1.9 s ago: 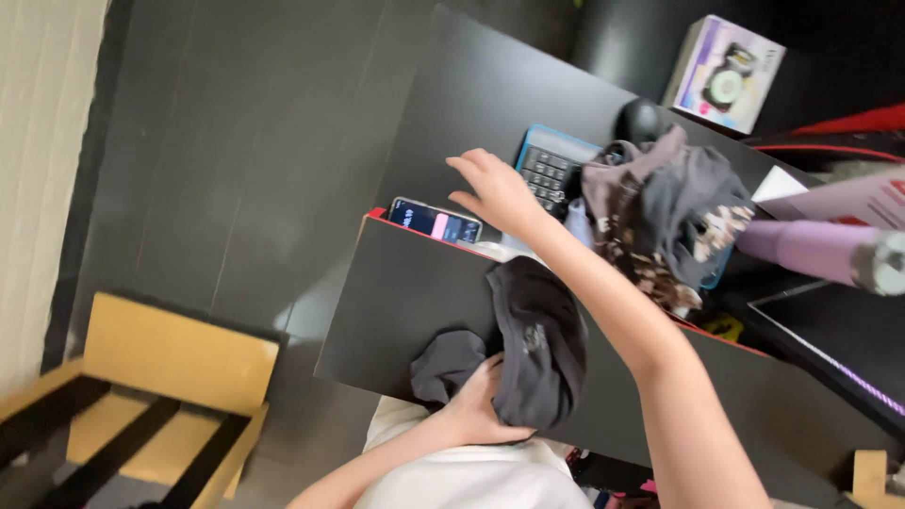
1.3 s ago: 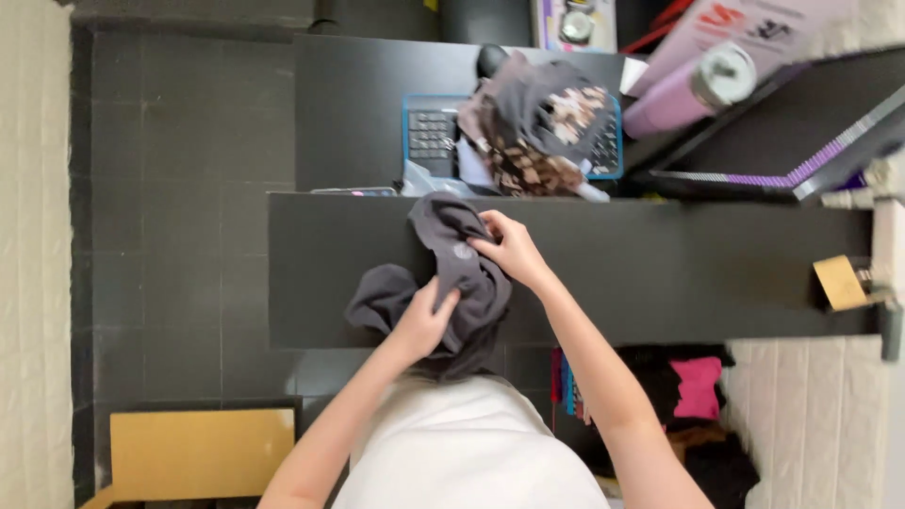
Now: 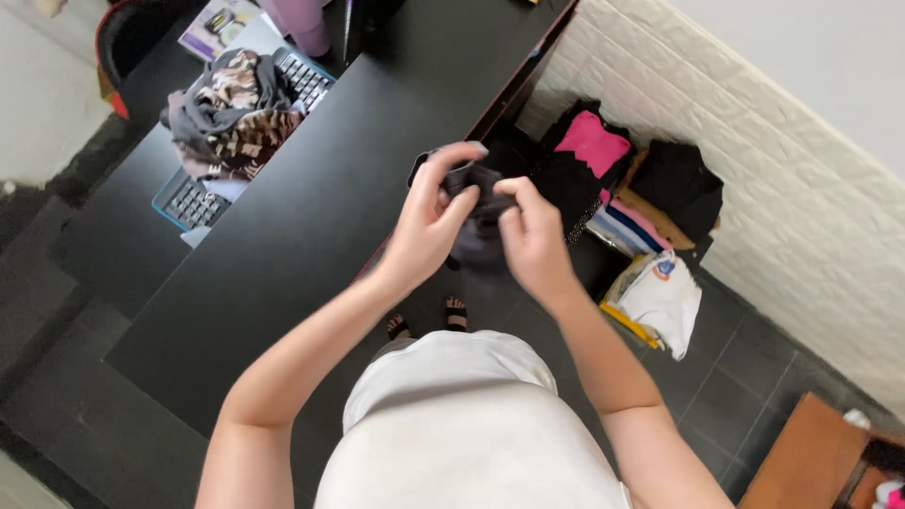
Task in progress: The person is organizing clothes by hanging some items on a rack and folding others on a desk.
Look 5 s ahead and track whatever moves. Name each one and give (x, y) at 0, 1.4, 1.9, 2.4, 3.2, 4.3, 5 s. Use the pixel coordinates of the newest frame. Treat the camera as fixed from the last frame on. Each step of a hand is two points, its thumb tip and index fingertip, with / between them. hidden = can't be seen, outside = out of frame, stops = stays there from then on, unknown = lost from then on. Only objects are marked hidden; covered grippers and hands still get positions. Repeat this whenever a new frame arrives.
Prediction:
dark gray graphic T-shirt: (478, 219) (459, 271) (514, 82) (264, 120) (283, 191) (249, 192) (279, 207)
left hand: (472, 189)/(480, 149) (375, 252)/(372, 238) unknown
right hand: (511, 208)/(491, 194) (603, 302)/(587, 278) (747, 29)/outside (354, 253)/(353, 207) (332, 152)/(338, 145) (310, 1)/outside (338, 84)/(336, 77)

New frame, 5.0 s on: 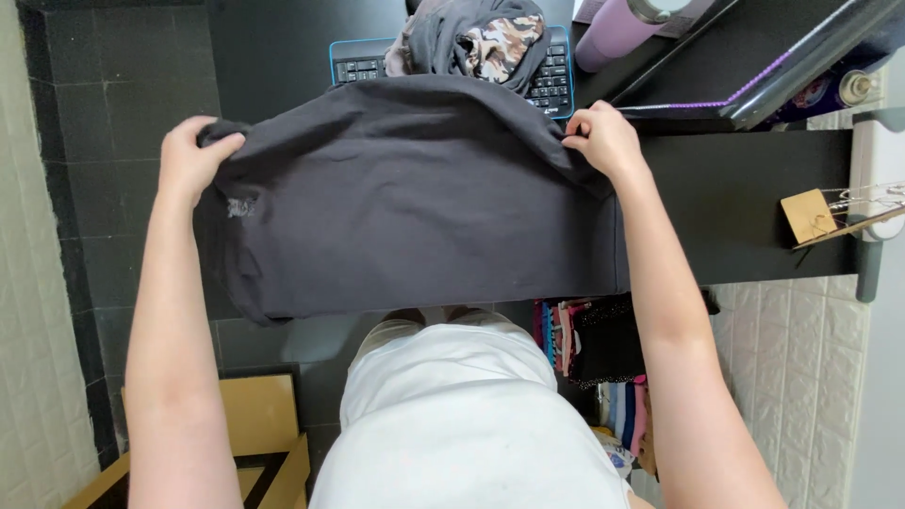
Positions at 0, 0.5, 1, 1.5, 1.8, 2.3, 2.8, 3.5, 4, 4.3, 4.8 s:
dark gray graphic T-shirt: (417, 201) (411, 178) (423, 194) (425, 207) (432, 216) (419, 264) (420, 289) (427, 288) (431, 225) (424, 198) (413, 193)
left hand: (237, 138)/(228, 130) (187, 62)/(171, 57) (310, 234)/(273, 208) (273, 299)/(244, 295) (264, 308)/(240, 322) (260, 341)/(249, 336) (295, 383)/(284, 375) (267, 377)/(259, 368) (238, 207)/(253, 188) (311, 240)/(286, 210) (247, 291)/(229, 284)
right hand: (566, 140)/(571, 134) (635, 58)/(634, 57) (542, 216)/(558, 183) (613, 283)/(623, 283) (589, 297)/(622, 289) (585, 309)/(599, 296) (604, 342)/(603, 336) (673, 318)/(672, 305) (654, 226)/(648, 214) (576, 238)/(596, 208) (426, 205)/(414, 201)

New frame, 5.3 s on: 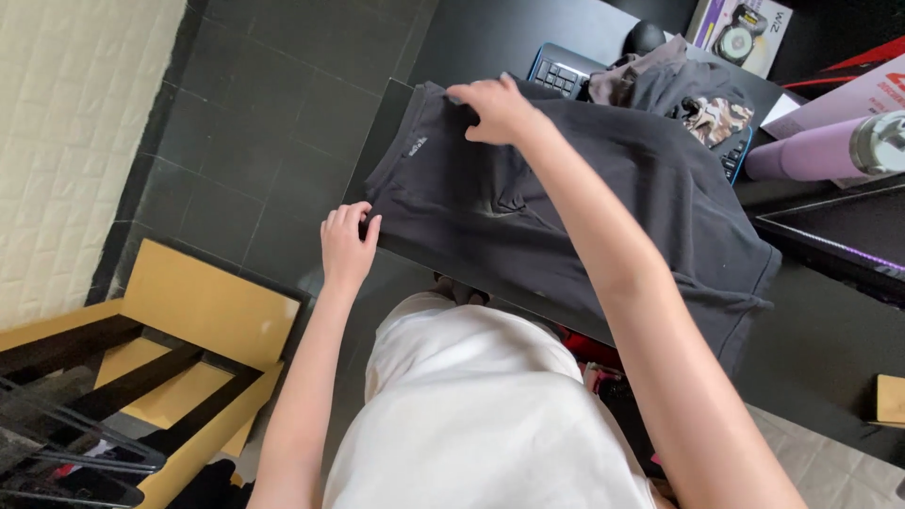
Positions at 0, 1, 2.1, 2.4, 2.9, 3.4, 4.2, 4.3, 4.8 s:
dark gray graphic T-shirt: (566, 201) (575, 205) (586, 228) (584, 226) (567, 213) (579, 212) (586, 247) stops
left hand: (377, 218)/(372, 213) (371, 218)/(372, 212) (453, 231)/(436, 197) (464, 132)/(451, 111) (500, 74)/(452, 79) (486, 48)/(487, 49) (436, 190)/(434, 175) (453, 208)/(443, 190) (440, 261)/(454, 241)
right hand: (473, 129)/(446, 96) (522, 276)/(518, 270) (685, 327)/(729, 317) (721, 257)/(737, 249) (680, 177)/(700, 156) (724, 221)/(743, 205) (745, 336)/(743, 323) (732, 336)/(735, 324) (726, 345)/(739, 337)

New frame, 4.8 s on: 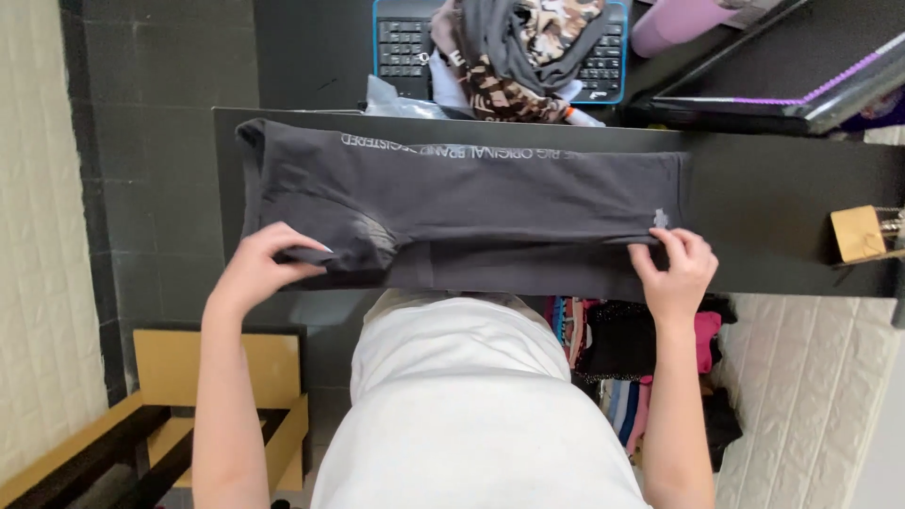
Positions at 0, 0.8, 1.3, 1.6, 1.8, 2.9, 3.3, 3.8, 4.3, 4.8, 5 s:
dark gray graphic T-shirt: (460, 202) (457, 206) (454, 203) (451, 207) (447, 208) (454, 198) (465, 205) (473, 197) (421, 200) (421, 202) (402, 197)
left hand: (316, 273)/(321, 249) (254, 129)/(243, 153) (330, 257)/(313, 235) (320, 260)/(313, 247) (319, 237)/(318, 213) (438, 210)/(433, 152) (445, 230)/(444, 174) (466, 223)/(463, 168) (512, 164)/(505, 149) (444, 177)/(436, 143) (347, 224)/(334, 206)
right hand: (647, 245)/(655, 233) (683, 152)/(691, 161) (462, 207)/(458, 204) (334, 285)/(323, 230) (359, 240)/(342, 225) (569, 196)/(599, 183) (638, 215)/(674, 230) (672, 205)/(687, 207) (492, 251)/(511, 201) (450, 255)/(461, 230) (415, 223)/(408, 201)

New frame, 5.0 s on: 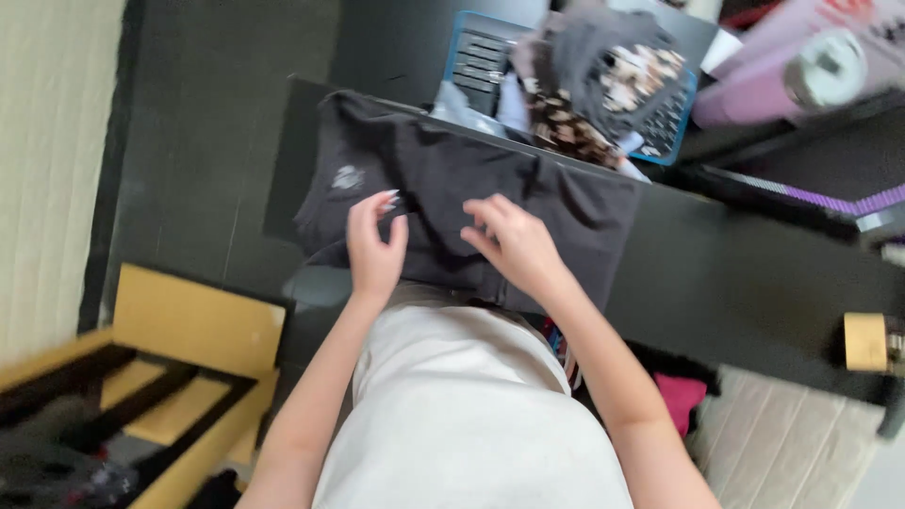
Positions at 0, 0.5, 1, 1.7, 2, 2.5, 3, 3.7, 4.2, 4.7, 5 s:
dark gray graphic T-shirt: (460, 205) (440, 208) (464, 202) (581, 231) (578, 238) (604, 256) (570, 221) (472, 217) (532, 298) outside outside
left hand: (397, 218)/(391, 198) (330, 256)/(314, 255) (394, 266)/(381, 258) (584, 294)/(587, 271) (539, 216)/(554, 174) (517, 238)/(512, 194) (500, 166)/(506, 134) (416, 157)/(405, 143) (481, 250)/(472, 234) (563, 432)/(563, 417) outside
right hand: (465, 232)/(465, 210) (360, 141)/(370, 101) (436, 101)/(430, 95) (659, 226)/(663, 206) (554, 299)/(554, 268) (628, 297)/(660, 283) (555, 261)/(570, 267) (526, 206)/(567, 204) (536, 304)/(559, 292) outside/(572, 505) outside

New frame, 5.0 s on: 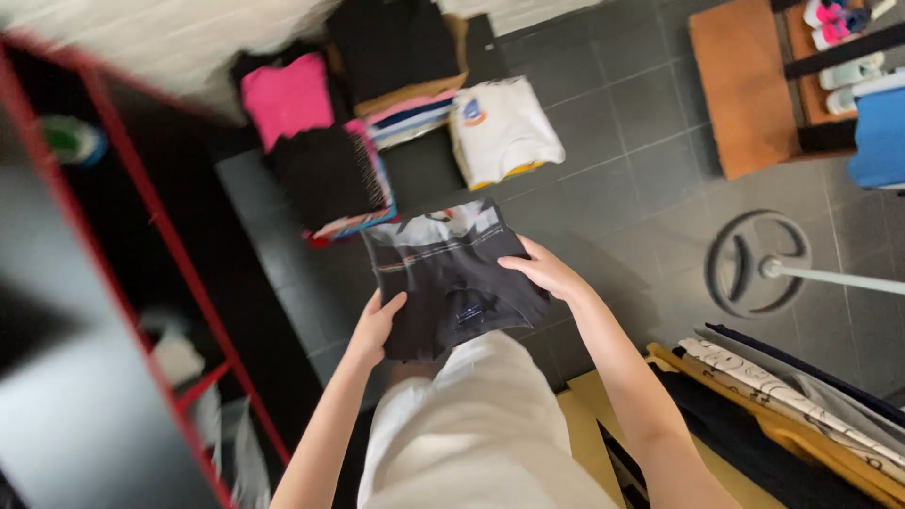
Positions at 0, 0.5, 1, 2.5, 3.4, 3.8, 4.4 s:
dark gray graphic T-shirt: (452, 279) (537, 65) (510, 81) (371, 249) hidden hidden hidden
left hand: (410, 292)/(404, 275) (490, 127)/(482, 120) (464, 141)/(454, 153) (272, 477)/(270, 466) outside outside outside
right hand: (488, 262)/(498, 234) (550, 107)/(557, 101) (530, 116)/(540, 112) (244, 354)/(240, 353) outside outside outside

